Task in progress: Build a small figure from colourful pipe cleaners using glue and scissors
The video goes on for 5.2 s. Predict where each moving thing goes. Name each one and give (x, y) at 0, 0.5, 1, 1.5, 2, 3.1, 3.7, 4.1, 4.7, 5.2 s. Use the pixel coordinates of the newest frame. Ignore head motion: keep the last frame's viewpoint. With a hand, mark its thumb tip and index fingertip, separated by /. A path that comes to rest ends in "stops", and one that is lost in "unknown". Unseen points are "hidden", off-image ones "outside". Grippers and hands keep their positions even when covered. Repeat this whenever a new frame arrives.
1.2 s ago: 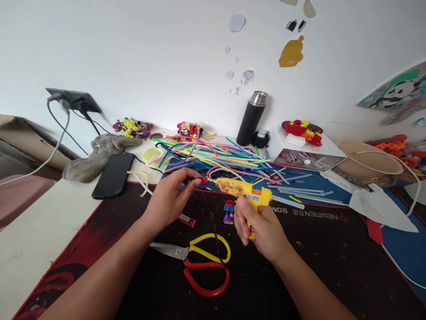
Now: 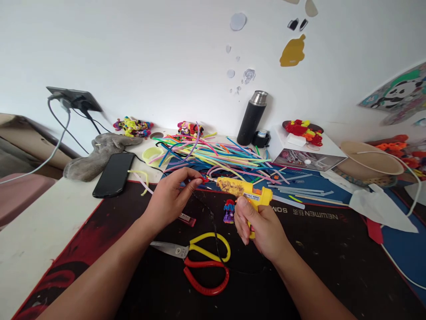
right hand: (236, 195)/(243, 229) (236, 196)/(242, 229) (235, 196)/(242, 229) (237, 197)/(242, 229) (236, 197)/(241, 229) (237, 199)/(245, 233) (238, 199)/(246, 238) (237, 198)/(246, 238) (237, 199)/(244, 234) (235, 198)/(243, 233)

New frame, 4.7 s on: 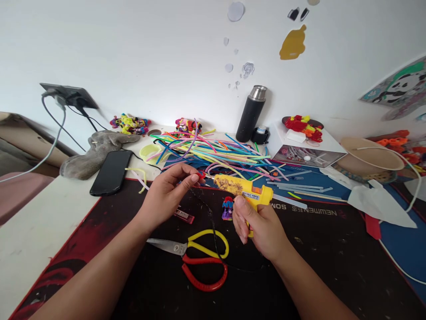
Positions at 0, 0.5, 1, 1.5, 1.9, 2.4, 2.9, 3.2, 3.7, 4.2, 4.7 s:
yellow hot glue gun: (245, 188) (243, 188) (262, 186) (300, 221) (290, 227) stops
small red pipe cleaner piece: (201, 177) (201, 177) (183, 160) (197, 174) (201, 177) (203, 180) (208, 184) (209, 189) (200, 188) (199, 190) (201, 195)
purple, blue and red pipe cleaner figure: (227, 209) (227, 209) (227, 209) (227, 209) (227, 209) (227, 209) (227, 209) (226, 207) (217, 189) (210, 194) (211, 196)
left hand: (201, 174)/(197, 180) (201, 174)/(196, 180) (183, 158)/(181, 165) (197, 172)/(194, 178) (201, 176)/(197, 183) (203, 178)/(199, 184) (206, 183)/(203, 191) (207, 187)/(204, 194) (199, 187)/(196, 196) (197, 190)/(194, 199) (198, 194)/(194, 201)
right hand: (234, 196)/(243, 231) (233, 195)/(242, 230) (253, 188)/(236, 203) (302, 217)/(270, 222) (274, 243)/(282, 280) (232, 226)/(236, 196) (226, 220)/(228, 193) (225, 219)/(226, 196) (215, 203)/(220, 178) (209, 207)/(214, 184) (210, 209)/(214, 185)

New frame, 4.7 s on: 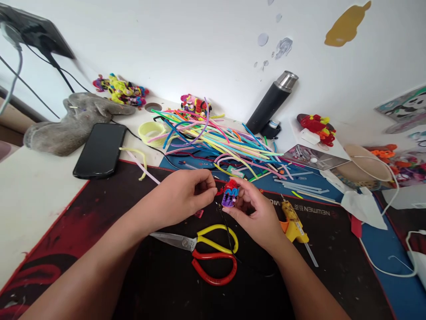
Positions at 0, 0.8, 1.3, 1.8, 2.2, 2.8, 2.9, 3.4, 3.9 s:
left hand: (217, 191)/(211, 197) (215, 193)/(211, 199) (213, 195)/(210, 200) (218, 192)/(212, 197) (227, 189)/(222, 192) (229, 192)/(220, 191) (229, 191)/(220, 194) (233, 192)/(222, 195) (231, 191)/(224, 195)

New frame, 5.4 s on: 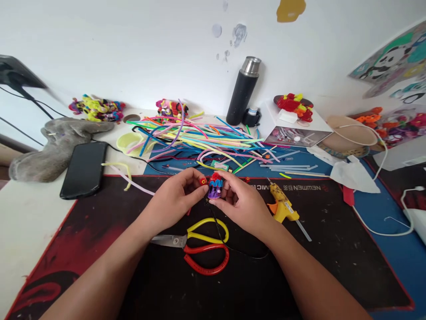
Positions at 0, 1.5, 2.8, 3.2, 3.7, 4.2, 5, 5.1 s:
small red pipe cleaner piece: (203, 181) (194, 165) (202, 172) (202, 172) (202, 173) stops
purple, blue and red pipe cleaner figure: (216, 187) (207, 168) (214, 176) (213, 177) (212, 178) (212, 179) (218, 178) (218, 179)
left hand: (211, 186)/(205, 187) (214, 186)/(205, 171) (206, 169)/(199, 181) (207, 170)/(199, 181) (207, 171)/(200, 182) (206, 171)/(200, 182) (211, 180)/(203, 185) (211, 181)/(203, 186)
right hand: (213, 199)/(213, 174) (211, 173)/(209, 173) (215, 182)/(216, 184) (215, 184)/(214, 183) (213, 185)/(216, 188) (213, 186)/(219, 190) (220, 185)/(224, 190) (220, 185)/(224, 191)

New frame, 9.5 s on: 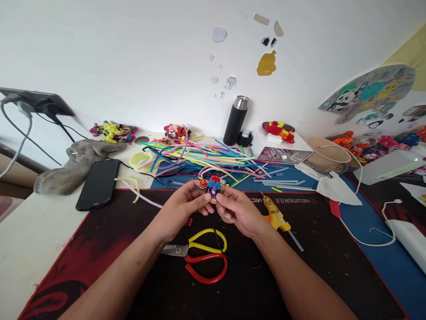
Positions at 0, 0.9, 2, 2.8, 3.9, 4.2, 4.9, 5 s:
left hand: (217, 195)/(211, 191) (205, 182)/(200, 190) (206, 187)/(196, 199) (204, 180)/(199, 201) (215, 213)/(208, 170) (213, 213)/(208, 171) (213, 197)/(208, 192) (214, 197)/(208, 192)

